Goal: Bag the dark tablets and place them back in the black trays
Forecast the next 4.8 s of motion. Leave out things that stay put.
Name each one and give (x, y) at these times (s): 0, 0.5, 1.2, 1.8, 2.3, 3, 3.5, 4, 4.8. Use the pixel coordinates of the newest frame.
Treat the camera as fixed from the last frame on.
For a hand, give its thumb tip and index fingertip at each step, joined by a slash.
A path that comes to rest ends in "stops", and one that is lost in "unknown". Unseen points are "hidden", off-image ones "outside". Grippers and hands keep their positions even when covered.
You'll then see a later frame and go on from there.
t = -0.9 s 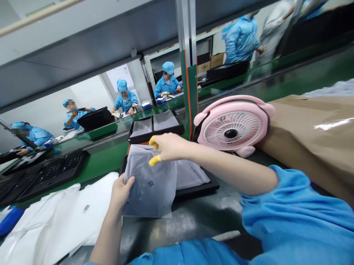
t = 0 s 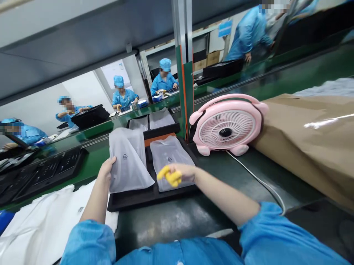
black foam tray: (153, 173) (153, 173) (161, 173) (135, 119) (151, 119) (152, 120) (152, 121) (151, 121) (149, 123)
black foam tray: (53, 171) (53, 171) (53, 171) (53, 171) (53, 171) (53, 171) (53, 171) (53, 171) (79, 160)
tablet in translucent bag: (171, 158) (171, 158) (178, 164) (151, 108) (162, 111) (163, 112) (161, 114) (162, 113) (159, 116)
dark tablet: (127, 160) (132, 171) (137, 176) (119, 121) (140, 120) (140, 122) (139, 124) stops
translucent plastic bag: (127, 160) (132, 170) (137, 175) (119, 121) (140, 119) (140, 121) (138, 122) stops
left hand: (120, 159)/(120, 159) (123, 168)/(122, 166) (149, 193)/(152, 194) (124, 133)/(122, 131) (149, 125)/(149, 125) (145, 128)/(148, 134) (139, 157)/(136, 155) (156, 129)/(156, 126) (112, 155)/(110, 152)
right hand: (170, 180)/(160, 178) (161, 179)/(160, 178) (181, 240)/(171, 239) (173, 206)/(164, 208) unknown

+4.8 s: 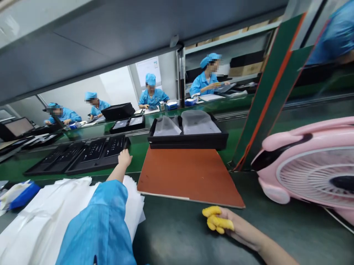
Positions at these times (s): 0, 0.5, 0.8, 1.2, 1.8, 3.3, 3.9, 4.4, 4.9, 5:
black foam tray: (100, 153) (106, 153) (120, 173) (140, 195) (195, 200) (185, 206) (180, 203) stops
dark tablet: (113, 146) (118, 148) (135, 162) (160, 173) (217, 182) (203, 178) (199, 177) (201, 172) (285, 179) (277, 208)
translucent plastic bag: hidden hidden hidden (101, 213) (101, 213) (101, 213) (101, 213) (101, 216) (124, 245) (129, 256)
dark tablet: (94, 149) (99, 150) (117, 157) (129, 168) (166, 171) (157, 183) (152, 177) stops
left hand: (134, 156)/(131, 152) (129, 157)/(126, 156) (130, 189)/(130, 187) (126, 200)/(130, 195) (120, 203)/(117, 202) (118, 199)/(118, 204) (119, 196)/(117, 201) (109, 195)/(108, 202) (135, 228)/(137, 232) (158, 247)/(158, 252)

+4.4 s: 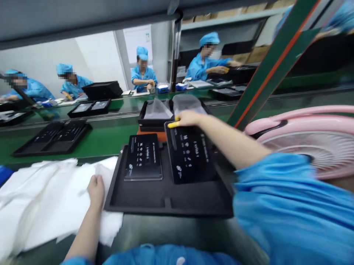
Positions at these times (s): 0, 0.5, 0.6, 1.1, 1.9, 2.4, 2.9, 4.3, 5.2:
dark tablet: (190, 152) (271, 156) (260, 179) (218, 219) (184, 260) (182, 224) (176, 221) (181, 215) (194, 247)
translucent plastic bag: (91, 195) (117, 219) (122, 227) (127, 231) (119, 226) (124, 208) (134, 216) (174, 222) (194, 251)
left hand: (100, 176)/(99, 183) (129, 203)/(131, 206) (150, 216)/(149, 219) (168, 238)/(159, 225) (111, 208)/(114, 212) (155, 245)/outside (185, 215)/(178, 230) (156, 215)/(151, 205) (168, 225)/(164, 210)
right hand: (171, 127)/(179, 128) (290, 154)/(293, 147) (317, 187)/(303, 175) (263, 239)/(263, 227) outside/(208, 257) (203, 225)/(199, 214) (197, 217)/(193, 208) unknown

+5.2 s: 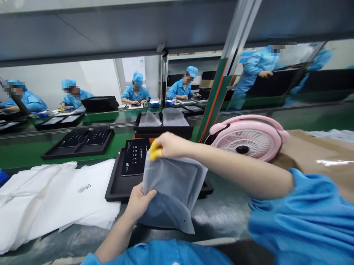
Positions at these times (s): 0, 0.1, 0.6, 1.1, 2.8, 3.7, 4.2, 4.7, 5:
dark tablet: (171, 188) (170, 186) (174, 160) (189, 163) stops
translucent plastic bag: (171, 191) (170, 190) (175, 160) (189, 163) stops
dark tablet: (136, 156) (136, 156) (136, 156) (136, 156) (159, 144) (189, 177) (197, 186) (165, 206) (154, 206)
translucent plastic bag: (88, 191) (88, 191) (88, 191) (88, 191) (91, 176) (122, 209) (118, 207) (110, 213) (109, 200)
left hand: (157, 190)/(155, 187) (158, 189)/(156, 186) (164, 155)/(163, 154) (156, 161)/(154, 153) (89, 168)/(93, 170) (158, 212)/(151, 211) (142, 203)/(140, 213) (116, 195)/(110, 205) (136, 197)/(132, 209)
right hand: (155, 150)/(153, 145) (159, 115)/(161, 117) (196, 149)/(198, 145) (195, 156)/(198, 151) (163, 134)/(169, 133) (212, 173)/(214, 170) (222, 190)/(225, 183) (183, 207)/(184, 208) (172, 206)/(174, 205)

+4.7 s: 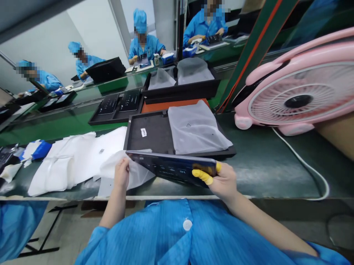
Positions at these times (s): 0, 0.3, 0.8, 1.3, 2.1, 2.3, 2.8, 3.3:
dark tablet: (173, 169) (162, 169) (152, 152) (169, 152) (169, 149) (156, 141) (146, 138) (164, 72)
translucent plastic bag: (123, 173) (115, 165) (133, 151) (162, 159) (169, 152) (156, 142) (146, 138) (164, 71)
left hand: (128, 159)/(125, 167) (143, 161)/(141, 171) (174, 149)/(168, 160) (151, 153)/(149, 151) (154, 150)/(153, 149) (140, 134)/(139, 134) (148, 133)/(141, 121) (170, 157)/(177, 164)
right hand: (192, 170)/(195, 170) (181, 169)/(184, 167) (174, 145)/(177, 146) (176, 144)/(176, 141) (154, 34)/(155, 38) (171, 105)/(171, 104) (188, 179)/(176, 176) (187, 162)/(179, 166)

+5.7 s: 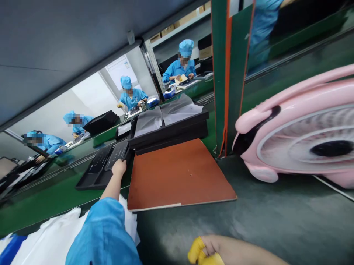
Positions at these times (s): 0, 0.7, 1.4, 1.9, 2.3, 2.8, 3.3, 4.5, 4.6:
black foam tray: (105, 165) (114, 213) (170, 209) (178, 208) stops
dark tablet: (117, 155) (127, 195) (185, 183) (187, 180) (183, 178) (193, 172) (199, 184) outside outside
dark tablet: (100, 160) (107, 185) (140, 182) (141, 187) stops
translucent plastic bag: outside outside outside outside outside (88, 253) outside outside outside
left hand: (126, 161)/(124, 164) (119, 235)/(118, 230) (106, 231)/(107, 226) (109, 226)/(111, 227) (114, 222)/(113, 225) (101, 225)/(106, 226) (80, 242)/(86, 242) unknown

